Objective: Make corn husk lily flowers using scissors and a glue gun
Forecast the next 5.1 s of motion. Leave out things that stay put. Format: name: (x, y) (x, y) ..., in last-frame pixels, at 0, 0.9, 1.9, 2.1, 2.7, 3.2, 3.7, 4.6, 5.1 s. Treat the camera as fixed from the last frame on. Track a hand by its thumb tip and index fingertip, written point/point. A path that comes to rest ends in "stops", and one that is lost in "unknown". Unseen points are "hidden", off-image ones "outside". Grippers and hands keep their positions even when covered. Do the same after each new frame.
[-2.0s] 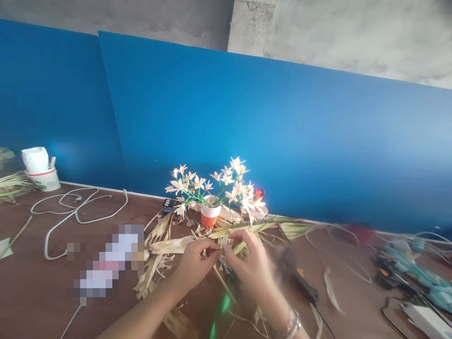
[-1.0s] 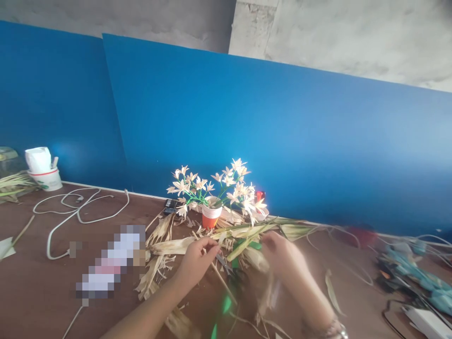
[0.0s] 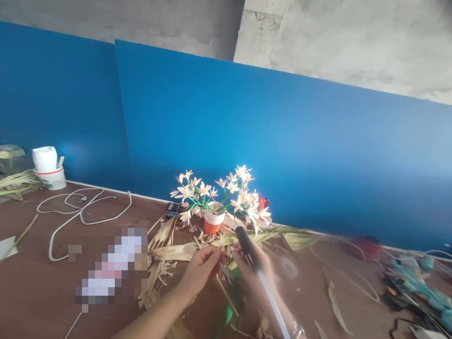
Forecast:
black hot glue gun: (249, 250) (245, 239) (241, 242) (233, 254) (230, 255) (230, 256) (230, 256) (230, 256) (249, 248)
small corn husk lily flower: (223, 245) (227, 251) (216, 241) (211, 238) (212, 239) (212, 239) (212, 239) (212, 239) (217, 248)
left hand: (223, 250)/(227, 260) (225, 257)/(225, 254) (216, 247)/(218, 253) (213, 245)/(214, 251) (213, 245)/(214, 250) (213, 245)/(214, 249) (213, 246)/(214, 249) (213, 245)/(214, 249) (215, 251)/(220, 254)
right hand: (234, 252)/(235, 253) (232, 243)/(233, 243) (230, 247)/(234, 252) (227, 257)/(233, 264) (229, 261)/(233, 266) (232, 264)/(234, 267) (232, 264)/(234, 268) (234, 265)/(235, 269) (240, 258)/(237, 250)

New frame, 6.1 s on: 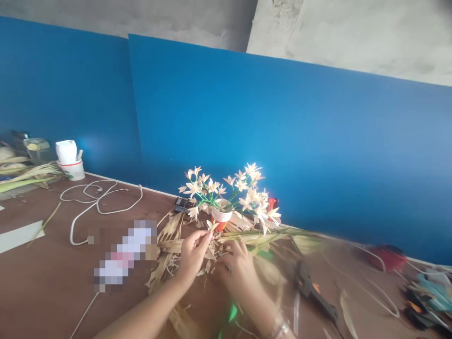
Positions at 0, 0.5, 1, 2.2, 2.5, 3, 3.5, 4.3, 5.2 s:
small corn husk lily flower: (212, 226) (214, 228) (220, 236) (222, 240) (222, 240) (226, 239) (226, 241) (223, 247) (218, 243)
left hand: (213, 234)/(214, 235) (213, 235)/(214, 236) (217, 244)/(220, 246) (222, 248)/(225, 252) (222, 247)/(225, 252) (219, 245)/(223, 244) (221, 247)/(224, 241) (217, 247)/(221, 247) (214, 246)/(217, 249)
right hand: (228, 264)/(221, 265) (216, 265)/(211, 266) (228, 243)/(226, 246) (230, 244)/(229, 248) (230, 246)/(229, 248) (233, 240)/(232, 241) (231, 243)/(231, 249) (228, 245)/(226, 247) (224, 248)/(223, 256)

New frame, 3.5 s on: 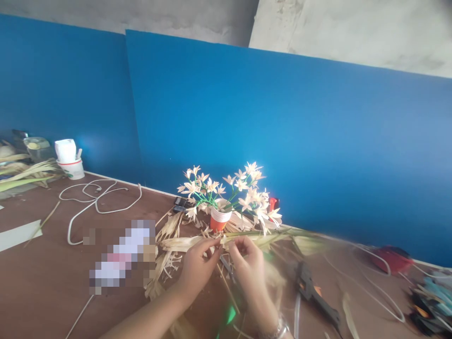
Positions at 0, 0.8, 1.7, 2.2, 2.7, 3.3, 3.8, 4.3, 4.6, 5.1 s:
left hand: (219, 248)/(222, 242) (215, 248)/(220, 248) (212, 247)/(216, 250) (213, 248)/(215, 247) (219, 249)/(218, 251) (221, 249)/(219, 254) (229, 255)/(225, 257) (228, 256)/(224, 262) (228, 255)/(221, 263) (218, 255)/(226, 255)
right hand: (230, 244)/(230, 250) (226, 246)/(224, 248) (222, 250)/(222, 258) (222, 247)/(221, 252) (225, 244)/(224, 246) (225, 244)/(225, 245) (229, 243)/(229, 242) (227, 247)/(226, 245) (230, 248)/(229, 242) (226, 253)/(224, 258)

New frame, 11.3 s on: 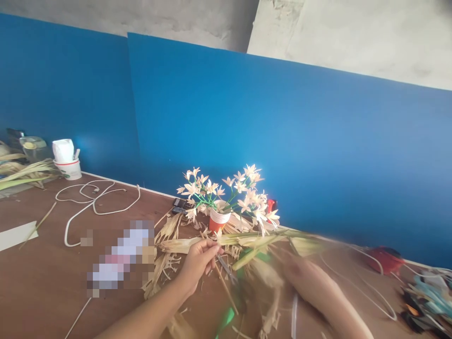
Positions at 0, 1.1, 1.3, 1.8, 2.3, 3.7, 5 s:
black hot glue gun: hidden (233, 265) (234, 264) (234, 264) (234, 264) (303, 284) (306, 292)
small corn husk lily flower: (218, 237) (220, 237) (219, 237) (220, 237) (221, 237) (211, 231) (218, 235)
left hand: (221, 247)/(220, 250) (224, 247)/(222, 251) (224, 248)/(223, 252) (224, 248)/(224, 253) (225, 248)/(223, 253) (212, 240)/(211, 243) (218, 242)/(215, 248)
right hand: (285, 273)/(287, 278) (233, 270)/(234, 274) (234, 273)/(235, 276) (237, 275)/(235, 275) (237, 275)/(236, 276) (307, 294)/(300, 289) (225, 242)/(221, 243)

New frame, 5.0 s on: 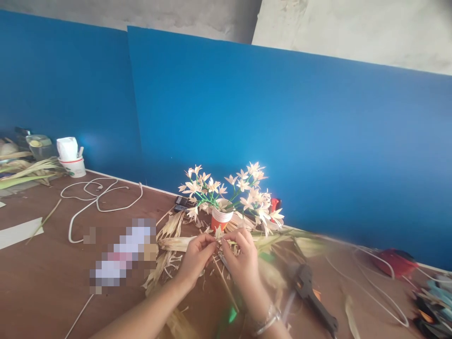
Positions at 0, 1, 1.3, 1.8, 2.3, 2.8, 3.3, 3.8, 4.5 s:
small corn husk lily flower: (219, 234) (219, 237) (220, 237) (221, 243) (220, 248) (218, 250) (214, 241) (215, 244) (216, 248)
left hand: (219, 241)/(216, 247) (218, 243)/(218, 249) (217, 243)/(218, 248) (220, 248)/(220, 252) (218, 251)/(223, 246) (210, 255)/(222, 249) (212, 246)/(215, 247) (216, 245)/(218, 249) (217, 247)/(219, 249)
right hand: (227, 241)/(223, 242) (227, 242)/(223, 243) (227, 241)/(225, 240) (225, 242)/(227, 251) (226, 247)/(231, 256) (225, 248)/(230, 258) (213, 251)/(216, 260) (218, 250)/(222, 258) (222, 244)/(225, 254)

